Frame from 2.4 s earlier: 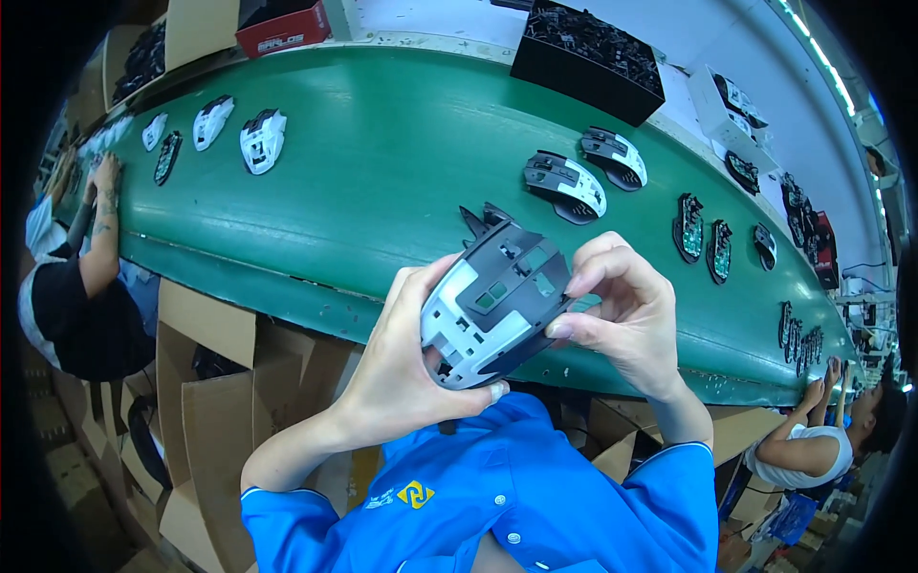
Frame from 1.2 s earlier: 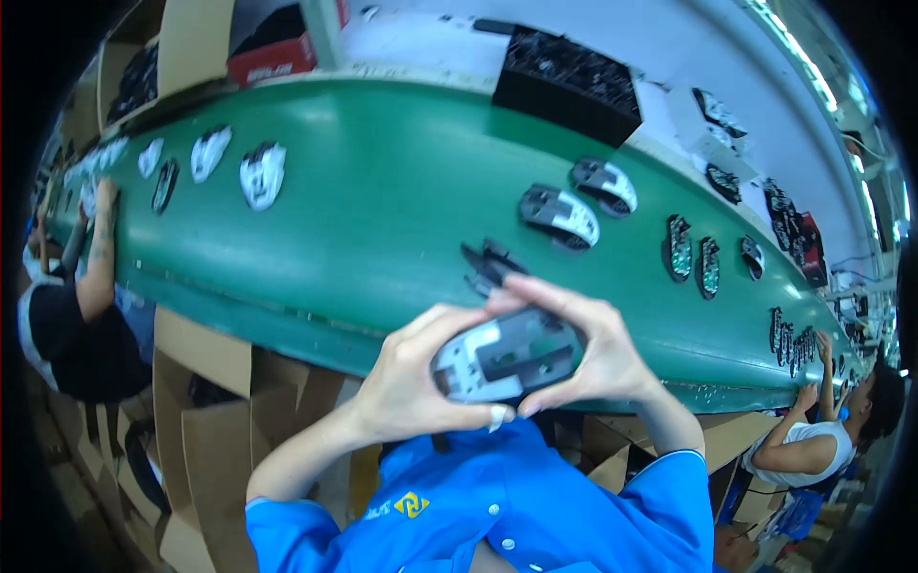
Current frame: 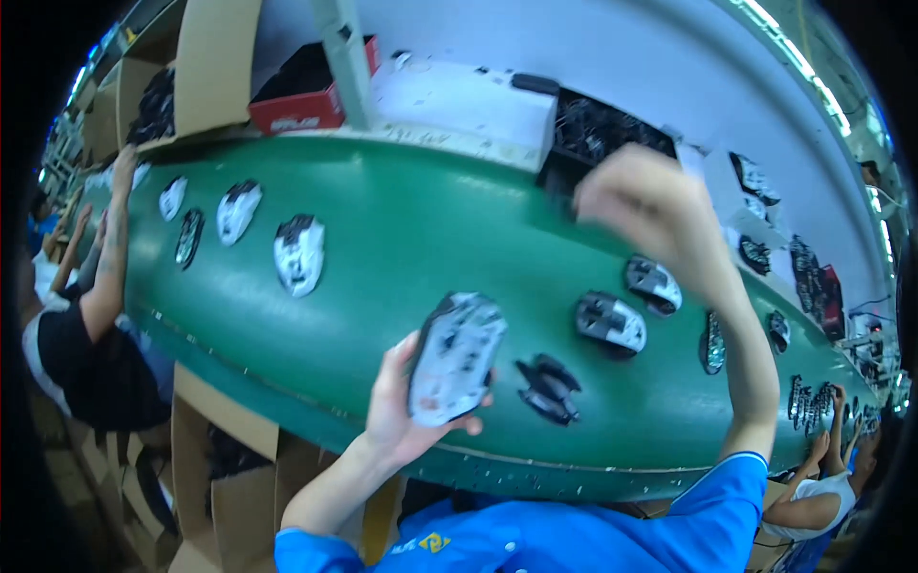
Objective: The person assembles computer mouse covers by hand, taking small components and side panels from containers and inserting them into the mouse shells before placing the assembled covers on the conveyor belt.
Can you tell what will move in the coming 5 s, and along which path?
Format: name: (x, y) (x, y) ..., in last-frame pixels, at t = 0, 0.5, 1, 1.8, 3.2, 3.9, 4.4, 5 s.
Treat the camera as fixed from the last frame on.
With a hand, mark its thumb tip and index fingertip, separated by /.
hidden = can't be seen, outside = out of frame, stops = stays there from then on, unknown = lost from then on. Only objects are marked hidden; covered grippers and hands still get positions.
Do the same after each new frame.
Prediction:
white and black mouse shell: (456, 358) (529, 472) (521, 501) (521, 491) (544, 404) (544, 271) stops
white and black mouse shell: (298, 254) (298, 254) (298, 254) (298, 254) (298, 254) (337, 224) (486, 434) (472, 471)
black side panel: (542, 397) (542, 397) (542, 397) (542, 397) hidden (550, 384) (525, 494) (487, 520)
small black button component: (569, 205) (538, 463) (528, 509) (526, 473) (549, 391) hidden hidden hidden
left hand: (408, 332)/(478, 331) (514, 466)/(541, 433) (513, 505)/(540, 448) (507, 475)/(514, 441) (453, 499)/(445, 364) (347, 243)/(331, 231) (472, 490)/(465, 386) (464, 548)/(451, 414)
right hand: (598, 209)/(590, 200) (582, 493)/(586, 473) (571, 508)/(570, 496) (533, 494)/(539, 439) (565, 411)/(547, 308) (555, 423)/(563, 387) (562, 505)/(555, 486) (507, 543)/(497, 521)

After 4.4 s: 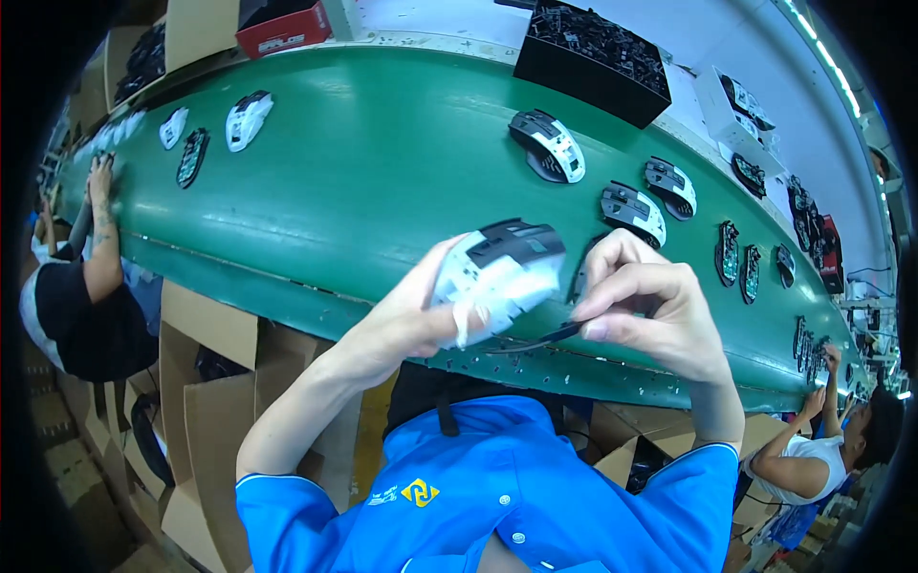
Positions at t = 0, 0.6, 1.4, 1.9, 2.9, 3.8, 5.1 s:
white and black mouse shell: (498, 278) (485, 318) (473, 326) (461, 339) (453, 340) (311, 237) (311, 221)
black side panel: (542, 340) (493, 388) (477, 391) (488, 388) (460, 387) hidden hidden
left hand: (489, 319)/(473, 243) (479, 411)/(463, 254) (470, 412)/(451, 265) (458, 422)/(432, 291) (436, 402)/(435, 294) (262, 234)/(344, 216) (263, 218)/(344, 210)
right hand: (585, 338)/(576, 312) (528, 395)/(517, 362) (514, 394)/(504, 367) (503, 389)/(521, 325) (482, 394)/(460, 265) (589, 37)/(589, 29) (526, 31)/(536, 23)

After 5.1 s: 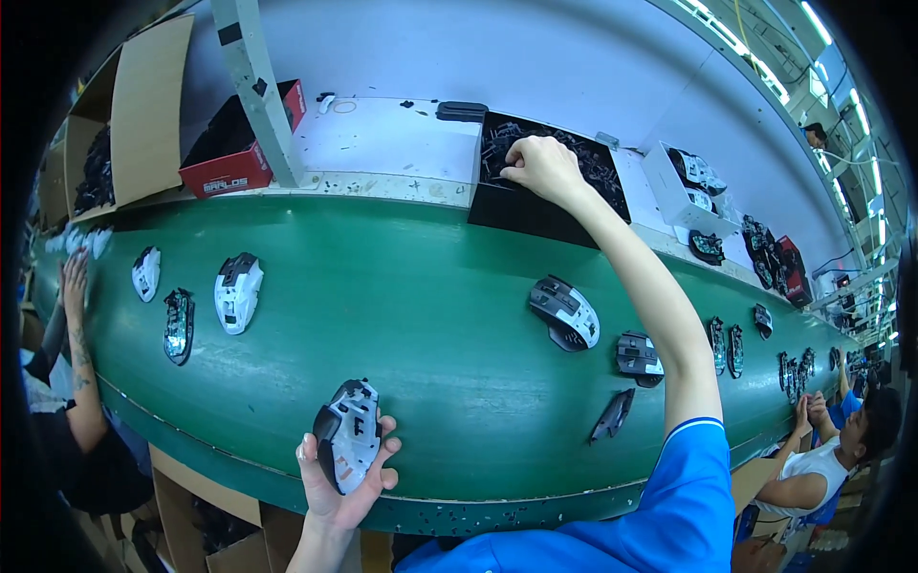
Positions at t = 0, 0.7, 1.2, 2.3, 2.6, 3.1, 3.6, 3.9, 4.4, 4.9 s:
white and black mouse shell: (349, 434) (351, 426) (402, 427) (488, 525) (487, 529) (487, 509) (478, 487) (498, 491) (485, 482) (485, 355)
black side panel: (612, 414) (612, 414) (612, 414) (612, 414) (612, 414) (612, 414) (612, 414) (612, 414) (612, 414) (611, 440)
small black button component: hidden (562, 151) (518, 332) (471, 572) (471, 563) (471, 547) (462, 530) (480, 535) (462, 528) hidden
left hand: (296, 433)/(371, 407) (299, 422)/(374, 403) (346, 415)/(415, 409) (452, 562)/(489, 535) outside/(491, 535) (462, 550)/(472, 511) (442, 532)/(443, 491) (459, 569)/(446, 517) (450, 554)/(417, 499) (272, 305)/(215, 283)
right hand: (507, 173)/(515, 161) (547, 132)/(545, 136) (500, 317)/(502, 328) outside outside (488, 560)/(480, 535) (474, 543)/(488, 498) (490, 539)/(501, 493) (481, 540)/(479, 464) (546, 428)/(510, 383)

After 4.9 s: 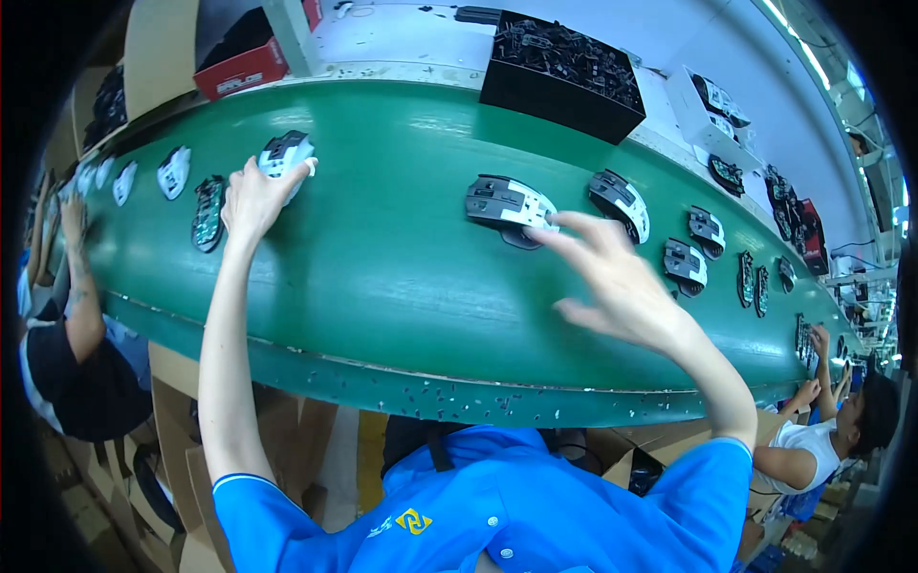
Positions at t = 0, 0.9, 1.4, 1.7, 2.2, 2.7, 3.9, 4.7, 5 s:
white and black mouse shell: (287, 160) (478, 332) (479, 376) (472, 374) (468, 391) (483, 426) (443, 386) (312, 249) (351, 275)
black side panel: (649, 323) (637, 355) (514, 426) (501, 427) (497, 434) (498, 466) hidden hidden hidden
small black button component: hidden hidden hidden hidden hidden hidden hidden (523, 26) (363, 260)
left hand: (308, 169)/(249, 157) (466, 377)/(457, 290) (482, 470)/(452, 302) (478, 461)/(442, 307) (471, 465)/(431, 336) (464, 494)/(461, 385) (440, 448)/(436, 346) (264, 241)/(352, 240) (299, 240)/(380, 244)
right hand: (577, 296)/(547, 234) (653, 377)/(648, 342) (535, 427)/(524, 399) (521, 432)/(516, 396) (526, 419)/(540, 369) (530, 486)/(480, 320) (458, 443)/(441, 327) (524, 17)/(530, 19) (425, 255)/(402, 237)

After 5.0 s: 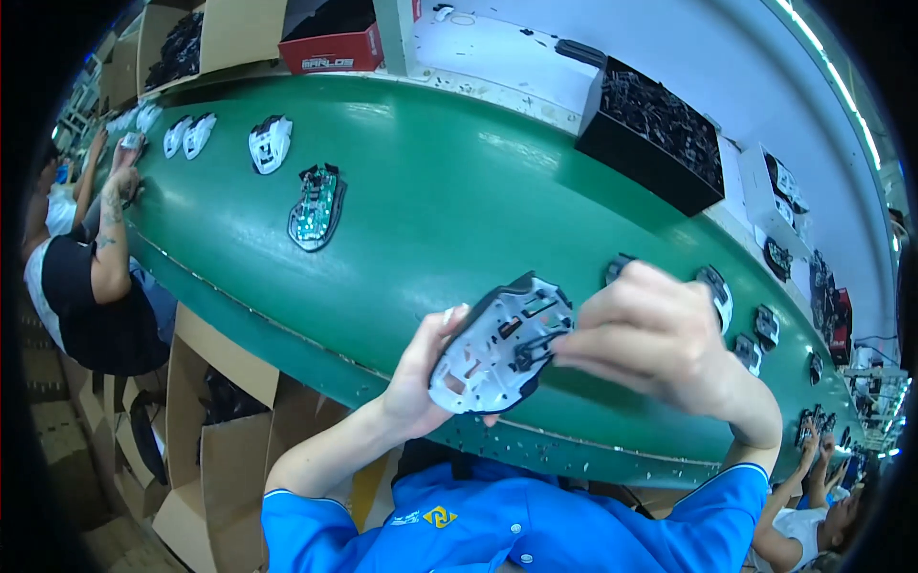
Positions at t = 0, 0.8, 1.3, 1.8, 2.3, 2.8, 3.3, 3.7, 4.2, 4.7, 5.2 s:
white and black mouse shell: (499, 345) (512, 454) (527, 441) (519, 417) (530, 430) (528, 421) (554, 230) (584, 265) stops
white and black mouse shell: (270, 143) (270, 143) (270, 143) (270, 143) (270, 143) (270, 143) (270, 143) (270, 143) (295, 155) (475, 215) (490, 244)
white and black mouse shell: (198, 135) (198, 135) (198, 135) (198, 135) (198, 135) (198, 135) (198, 135) (198, 135) (211, 131) (220, 148) (265, 135)
small black button component: (535, 350) (534, 404) (533, 435) (523, 411) (531, 424) (525, 417) hidden hidden hidden hidden hidden
left hand: (445, 295)/(520, 313) (513, 461)/(533, 400) (515, 437)/(529, 399) (495, 412)/(506, 381) (497, 458)/(502, 397) (496, 437)/(494, 384) (266, 227)/(253, 195) (212, 153)/(176, 153) (224, 132)/(202, 146) (229, 165)/(233, 147) (246, 157)/(277, 79)
right hand: (591, 359)/(581, 344) (561, 470)/(566, 461) (536, 459)/(556, 405) (524, 447)/(580, 364) (530, 443)/(580, 386) (519, 435)/(567, 392) (578, 246)/(551, 210) (638, 326)/(622, 278) (318, 157)/(278, 150) (458, 242)/(493, 190) outside

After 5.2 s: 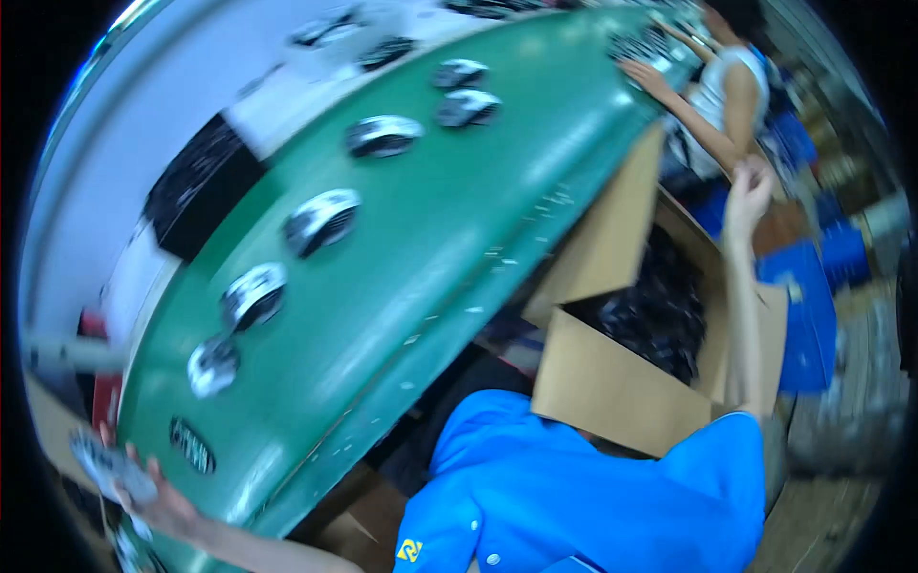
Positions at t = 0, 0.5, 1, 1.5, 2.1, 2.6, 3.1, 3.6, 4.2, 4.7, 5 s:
white and black mouse shell: (112, 467) (124, 436) (153, 450) (158, 476) (205, 508) (228, 447) (240, 442) (238, 460) (259, 462) (256, 479) (264, 482)
black side panel: hidden hidden hidden hidden (279, 393) (228, 371) (234, 468) (265, 462) (283, 476) (281, 485) (291, 491)
bunch of black side panels: hidden hidden hidden hidden (259, 422) (197, 461) stops
left hand: (116, 481)/(96, 445) (122, 463)/(107, 401) (148, 484)/(128, 429) (160, 501)/(145, 454) (221, 509)/(216, 474) (266, 470)/(231, 424) (284, 478)/(224, 423) (289, 497)/(216, 439) (313, 506)/(235, 449) (318, 507)/(240, 466) (317, 511)/(250, 466)
right hand: (740, 163)/(747, 160) (627, 314)/(624, 280) (653, 284)/(658, 262) (667, 273)/(667, 274) (285, 413)/(273, 395) (203, 369)/(196, 367) (216, 444)/(202, 426) (242, 434)/(237, 422) (264, 456)/(252, 429) (277, 479)/(253, 440) (279, 477)/(232, 419)

